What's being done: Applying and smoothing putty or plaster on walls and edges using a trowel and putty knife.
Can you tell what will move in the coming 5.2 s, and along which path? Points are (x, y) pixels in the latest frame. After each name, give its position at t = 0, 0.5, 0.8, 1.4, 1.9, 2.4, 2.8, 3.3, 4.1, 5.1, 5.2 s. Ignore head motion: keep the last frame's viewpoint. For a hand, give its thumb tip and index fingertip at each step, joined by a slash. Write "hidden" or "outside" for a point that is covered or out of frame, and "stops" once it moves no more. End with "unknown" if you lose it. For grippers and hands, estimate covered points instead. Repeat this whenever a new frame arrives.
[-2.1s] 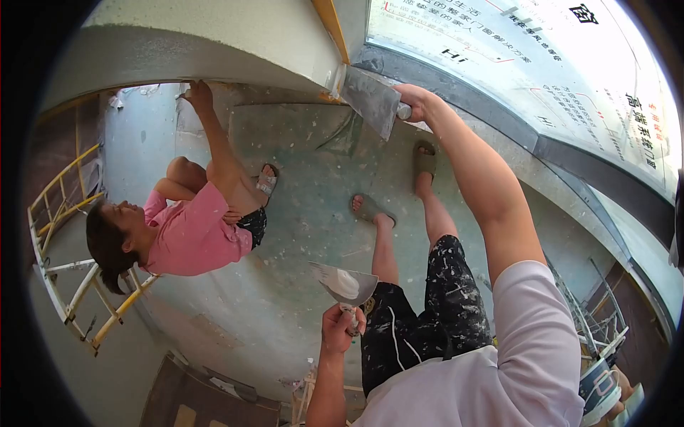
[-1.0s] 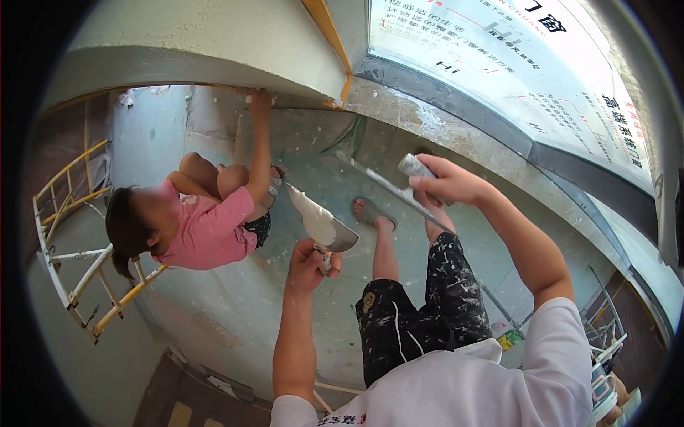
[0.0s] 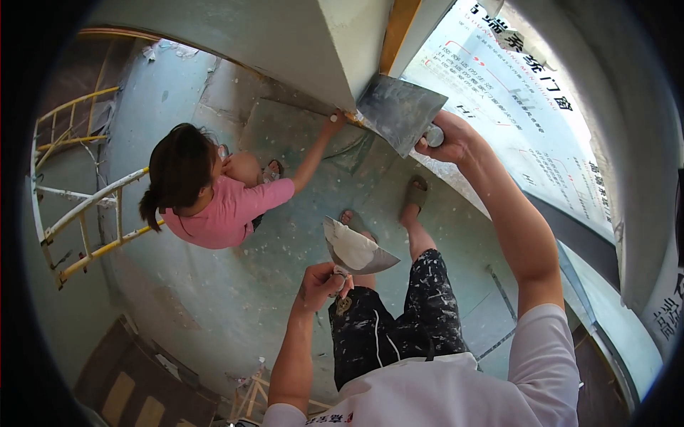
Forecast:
rectangular steel trowel: (402, 113) (414, 253) (401, 250) (409, 255) (405, 287) (451, 318) (435, 313) (422, 102) (389, 117) (378, 40) (383, 72)
wide putty knife: (354, 254) (348, 236) (338, 224) (264, 245) (355, 305) (344, 243) (362, 261) (338, 254) (330, 243) (348, 262) (345, 263)
left hand: (342, 278)/(348, 280) (335, 264)/(342, 269) (324, 264)/(322, 253) (263, 284)/(260, 273) (329, 339)/(337, 334) (333, 292)/(335, 284) (328, 282)/(315, 267) (334, 288)/(338, 285) (324, 274)/(331, 272) (334, 290)/(342, 289) (330, 292)/(338, 291)
right hand: (411, 110)/(404, 118) (437, 256)/(425, 215) (400, 252)/(379, 247) (410, 263)/(395, 240) (425, 293)/(430, 278) (460, 334)/(444, 297) (450, 312)/(432, 286) (462, 129)/(473, 119) (405, 132)/(418, 128) (412, 81)/(436, 78) (399, 96)/(420, 93)

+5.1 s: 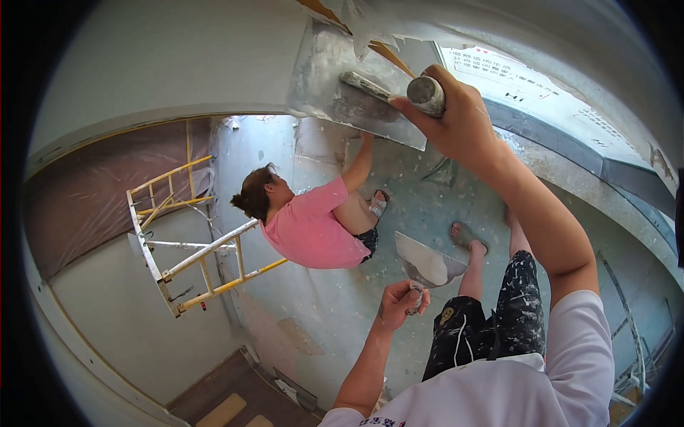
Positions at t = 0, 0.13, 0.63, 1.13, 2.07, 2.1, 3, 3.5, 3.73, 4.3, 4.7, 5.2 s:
rectangular steel trowel: (361, 88) (398, 100) (443, 180) (484, 211) (495, 253) (499, 243) (454, 124) (484, 166) (473, 230) (416, 121) (458, 156) (476, 167)
wide putty knife: (425, 267) (424, 268) (421, 247) (392, 217) (410, 210) (406, 209) (414, 251) (412, 242) (421, 218) (390, 243) (416, 223) (409, 219)
left hand: (413, 292)/(423, 292) (410, 294)/(420, 294) (406, 273)/(420, 274) (386, 250)/(399, 249) (403, 240)/(404, 233) (407, 241)/(409, 238) (421, 278)/(428, 273) (407, 271)/(418, 268) (406, 252)/(422, 254) (384, 268)/(403, 269) (399, 244)/(411, 247) (396, 245)/(412, 247)
right hand: (400, 105)/(424, 92) (418, 114)/(438, 103) (458, 177)/(471, 172) (489, 212)/(485, 212) (502, 248)/(486, 241) (506, 242)/(490, 232) (460, 112)/(457, 120) (491, 144)/(477, 153) (494, 220)/(486, 212) (437, 135)/(448, 122) (471, 161)/(478, 157) (475, 151)/(476, 161)

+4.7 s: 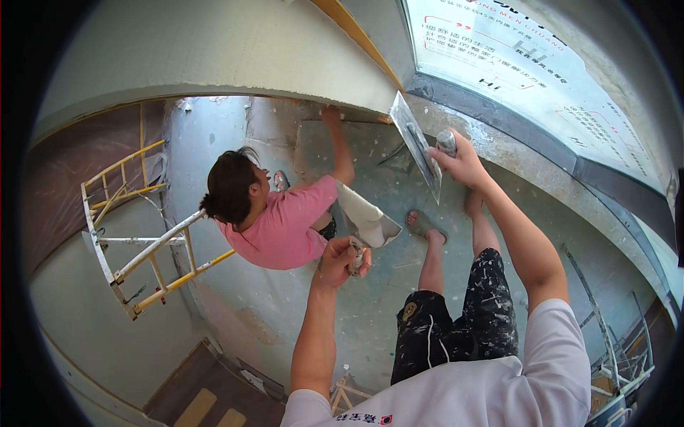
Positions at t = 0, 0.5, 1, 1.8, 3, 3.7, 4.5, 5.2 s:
rectangular steel trowel: (418, 145) (438, 159) (406, 120) (523, 357) (424, 235) (342, 150) (331, 151) (344, 150)
wide putty knife: (366, 222) (358, 219) (359, 257) (356, 317) (301, 326) (280, 327) (276, 312) (271, 307)
left hand: (346, 247)/(360, 250) (343, 250)/(361, 251) (347, 287)/(364, 287) (340, 347)/(359, 343) (303, 355)/(321, 346) (284, 359)/(308, 345) (274, 344)/(300, 333) (271, 343)/(296, 330)
right hand: (433, 152)/(440, 147) (437, 141)/(438, 152) (416, 102)/(398, 109) (579, 374)/(535, 341) (462, 207)/(450, 227) (363, 120)/(360, 150) (356, 114)/(351, 142) (358, 120)/(360, 145)

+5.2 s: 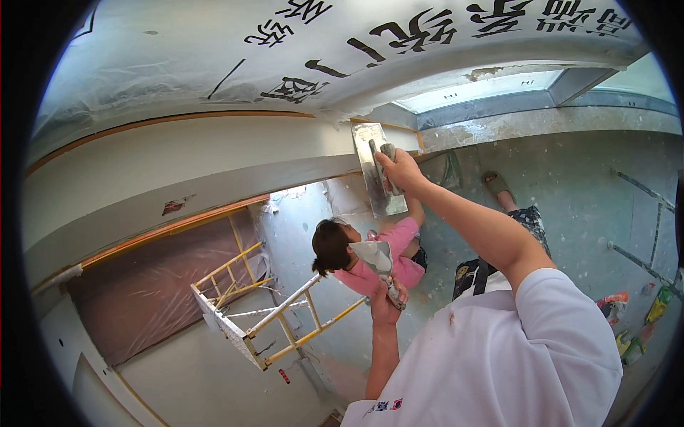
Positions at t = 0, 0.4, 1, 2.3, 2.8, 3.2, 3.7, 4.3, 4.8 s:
rectangular steel trowel: (379, 169) (456, 176) (523, 196) (375, 142) (363, 148) (403, 144) (469, 246) (467, 179) (454, 173)
wide putty knife: (375, 259) (383, 254) (405, 203) (399, 258) (412, 260) (422, 261) (433, 248) (426, 213) (417, 187)
left hand: (379, 283)/(393, 274) (384, 279)/(399, 270) (402, 232)/(414, 226) (404, 279)/(413, 274) (417, 279)/(427, 275) (422, 281)/(432, 277) (424, 264)/(432, 266) (426, 226)/(432, 224) (422, 199)/(426, 196)
right hand: (377, 154)/(386, 165) (461, 187)/(468, 172) (534, 220)/(545, 206) (390, 142)/(396, 132) (384, 146)/(390, 136) (412, 140)/(418, 132) (470, 244)/(476, 239) (468, 190)/(477, 195) (457, 190)/(461, 183)

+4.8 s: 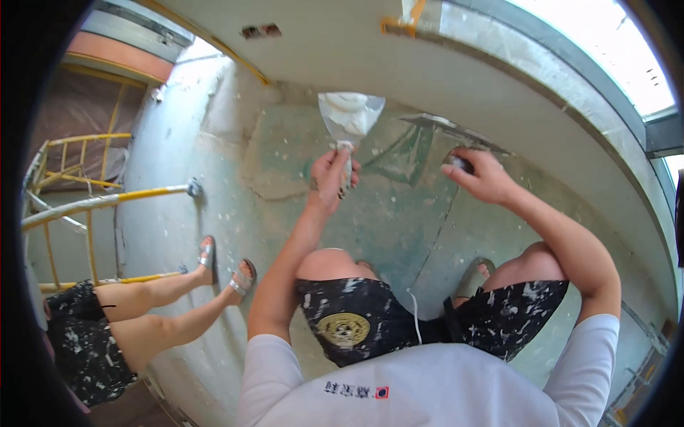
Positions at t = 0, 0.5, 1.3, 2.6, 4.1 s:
rectangular steel trowel: (457, 137) (435, 165) (388, 62) (458, 104) (463, 124)
wide putty knife: (348, 121) (386, 167) (283, 192) (425, 183) (367, 148)
left hand: (345, 152)/(354, 154) (355, 178)/(356, 163) (292, 221)/(286, 221) (398, 206)/(403, 212) (345, 181)/(338, 177)
right hand: (447, 175)/(453, 169) (430, 186)/(418, 165) (361, 75)/(369, 72) (460, 111)/(459, 114) (486, 112)/(482, 132)

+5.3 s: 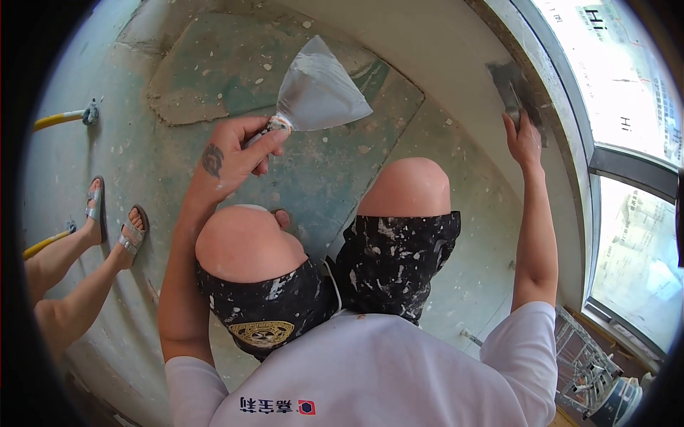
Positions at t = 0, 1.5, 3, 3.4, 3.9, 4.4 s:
rectangular steel trowel: (517, 101) (528, 114) (506, 179) (508, 148) (504, 196) (510, 173)
wide putty knife: (314, 94) (311, 107) (363, 42) (358, 62) (431, 118) (512, 149)
left hand: (283, 133)/(286, 136) (281, 136)/(293, 144) (347, 56)/(347, 74) (341, 74)/(342, 89) (412, 120)/(398, 129) (487, 150)/(474, 159)
right hand: (506, 116)/(519, 109) (514, 125)/(526, 125) (506, 184)/(501, 183) (500, 154)/(497, 158) (496, 192)/(500, 188) (515, 178)/(515, 178)

